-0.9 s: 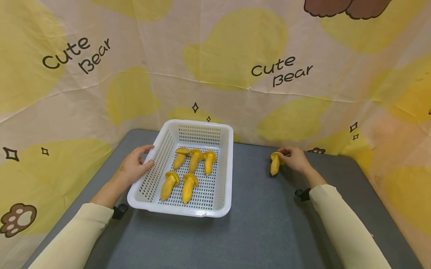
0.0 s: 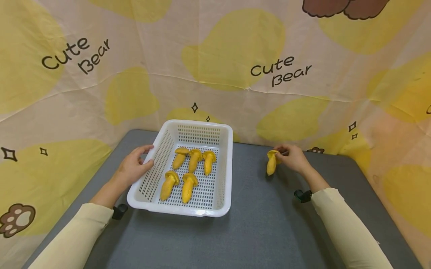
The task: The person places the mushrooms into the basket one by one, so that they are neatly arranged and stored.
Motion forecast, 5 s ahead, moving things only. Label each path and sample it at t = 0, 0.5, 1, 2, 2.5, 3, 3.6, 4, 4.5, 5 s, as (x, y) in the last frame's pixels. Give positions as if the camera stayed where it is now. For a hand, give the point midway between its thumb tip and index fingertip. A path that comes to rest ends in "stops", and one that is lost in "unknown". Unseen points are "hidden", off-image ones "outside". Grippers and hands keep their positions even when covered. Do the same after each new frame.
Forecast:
yellow mushroom: (271, 163) (266, 162) (259, 161) (232, 166) (218, 176) (210, 184) (205, 189) (205, 190) (207, 192) (207, 193)
right hand: (273, 153) (268, 151) (261, 150) (232, 153) (216, 163) (206, 172) (202, 176) (202, 178) stops

